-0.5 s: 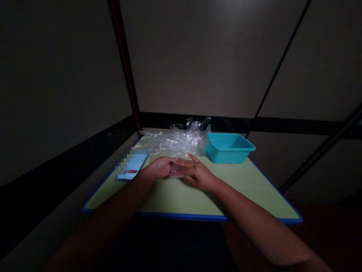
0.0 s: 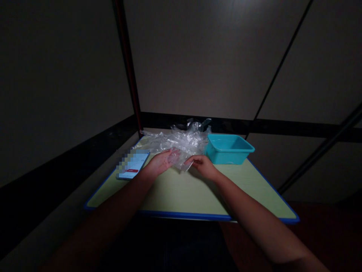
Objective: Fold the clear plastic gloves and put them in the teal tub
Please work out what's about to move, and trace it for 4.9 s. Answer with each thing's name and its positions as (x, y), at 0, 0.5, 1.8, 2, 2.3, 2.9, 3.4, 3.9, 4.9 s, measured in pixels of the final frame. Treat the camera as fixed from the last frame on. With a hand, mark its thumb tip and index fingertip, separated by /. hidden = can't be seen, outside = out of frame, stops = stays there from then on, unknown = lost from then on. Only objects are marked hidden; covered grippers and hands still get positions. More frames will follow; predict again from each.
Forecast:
clear plastic glove: (180, 161) (183, 168) (185, 173) stops
left hand: (172, 152)/(175, 148) (174, 155)/(173, 154) (173, 168)/(173, 164) (170, 167)/(172, 164) (171, 163)/(172, 164) (185, 166)/(187, 164) (187, 179)/(189, 165) (176, 160)/(177, 161) (175, 167)/(177, 166)
right hand: (188, 164)/(185, 165) (189, 161)/(192, 168) (195, 169)/(193, 167) (195, 167)/(192, 167) (194, 167)/(191, 167) (191, 170)/(192, 171) (191, 168)/(192, 169) (193, 170)/(193, 170) (198, 173)/(191, 173)

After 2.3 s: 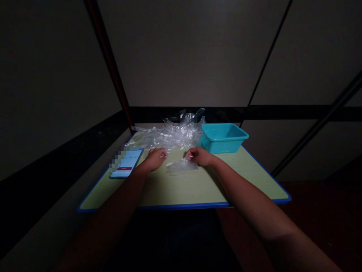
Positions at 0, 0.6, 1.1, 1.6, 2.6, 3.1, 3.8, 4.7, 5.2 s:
left hand: (166, 157)/(167, 158) (179, 159)/(182, 157) (183, 172)/(185, 158) (170, 154)/(172, 155) (171, 160)/(173, 160) (170, 160)/(171, 161) (181, 162)/(178, 162) (174, 154)/(172, 160) (186, 173)/(187, 155)

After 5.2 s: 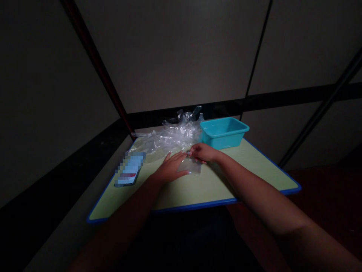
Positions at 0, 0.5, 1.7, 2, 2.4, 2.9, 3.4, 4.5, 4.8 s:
clear plastic glove: (190, 165) (188, 164) (188, 164) (188, 165) (187, 162) (184, 158) (179, 150) (189, 156) (186, 154)
left hand: (189, 173)/(188, 155) (183, 164)/(183, 154) (183, 166)/(184, 153) (183, 168)/(186, 157) (180, 156)/(178, 147) (178, 154)/(177, 155) (157, 142)/(157, 142) (188, 163)/(191, 149) (183, 153)/(186, 153)
right hand: (190, 156)/(190, 158) (192, 159)/(190, 159) (195, 158)/(195, 157) (196, 161)/(198, 160) (188, 156)/(190, 156) (185, 148)/(189, 148) (193, 156)/(194, 152) (189, 146)/(187, 146) (190, 143)/(187, 145)

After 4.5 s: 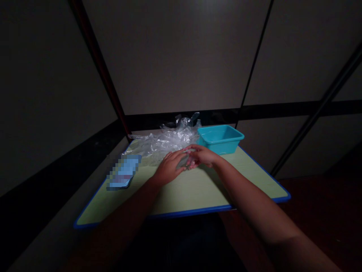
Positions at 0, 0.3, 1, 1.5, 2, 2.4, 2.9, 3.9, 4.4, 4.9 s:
clear plastic glove: (186, 161) (183, 159) (183, 158) (183, 164) (181, 162) (180, 165) (180, 165) (180, 168) (175, 173) (185, 176)
left hand: (185, 168)/(187, 154) (180, 158)/(183, 157) (180, 157)/(179, 161) (182, 162)/(183, 161) (173, 158)/(173, 162) (171, 157)/(170, 159) (170, 159)/(169, 159) (173, 161)/(173, 164) (173, 161)/(172, 164) (179, 167)/(178, 169)
right hand: (186, 151)/(184, 151) (188, 148)/(184, 150) (185, 146)/(185, 153) (188, 166)/(190, 163) (191, 160)/(193, 158) (195, 161)/(194, 160) (193, 158)/(193, 153) (186, 164)/(190, 169) (181, 182)/(183, 184) (190, 166)/(186, 167)

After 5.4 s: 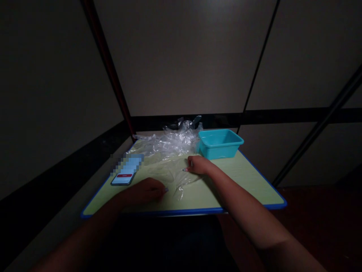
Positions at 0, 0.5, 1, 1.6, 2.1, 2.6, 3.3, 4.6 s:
clear plastic glove: (174, 178) (173, 182) (173, 182) (174, 180) (174, 180) (171, 180) (174, 180) (186, 178)
left hand: (167, 189)/(161, 199) (170, 179)/(173, 172) (166, 173)/(167, 168) (165, 180)/(162, 181) (168, 185)/(164, 181) (162, 179)/(158, 178) (173, 216)/(173, 206) (176, 173)/(174, 176)
right hand: (185, 170)/(189, 165) (181, 196)/(174, 167) (185, 198)/(176, 167) (185, 194)/(181, 162) (184, 195)/(179, 163) (182, 192)/(179, 163) (182, 188)/(180, 161) (183, 162)/(185, 165)

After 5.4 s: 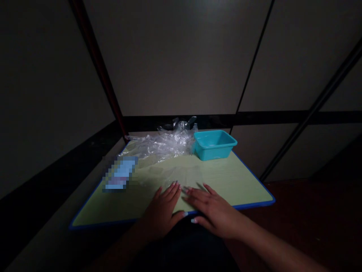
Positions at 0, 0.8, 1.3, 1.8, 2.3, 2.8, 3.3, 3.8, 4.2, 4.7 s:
clear plastic glove: (182, 181) (180, 191) (183, 189) (185, 186) (180, 185) (181, 183) (182, 179) (181, 177) stops
left hand: (183, 213)/(183, 189) (171, 215)/(179, 212) (170, 194)/(171, 195) (172, 191)/(173, 190) (159, 187)/(157, 192) (161, 181)/(157, 187) (164, 172)/(163, 177) (164, 170)/(162, 174) (163, 171)/(163, 175) (191, 196)/(193, 176)
right hand: (194, 220)/(182, 198) (200, 217)/(195, 208) (198, 191)/(200, 196) (196, 178)/(199, 183) (197, 177)/(200, 183) (201, 177)/(202, 180) (200, 175)/(201, 176) (201, 174)/(201, 174) (201, 173)/(200, 170) (201, 173)/(200, 169)

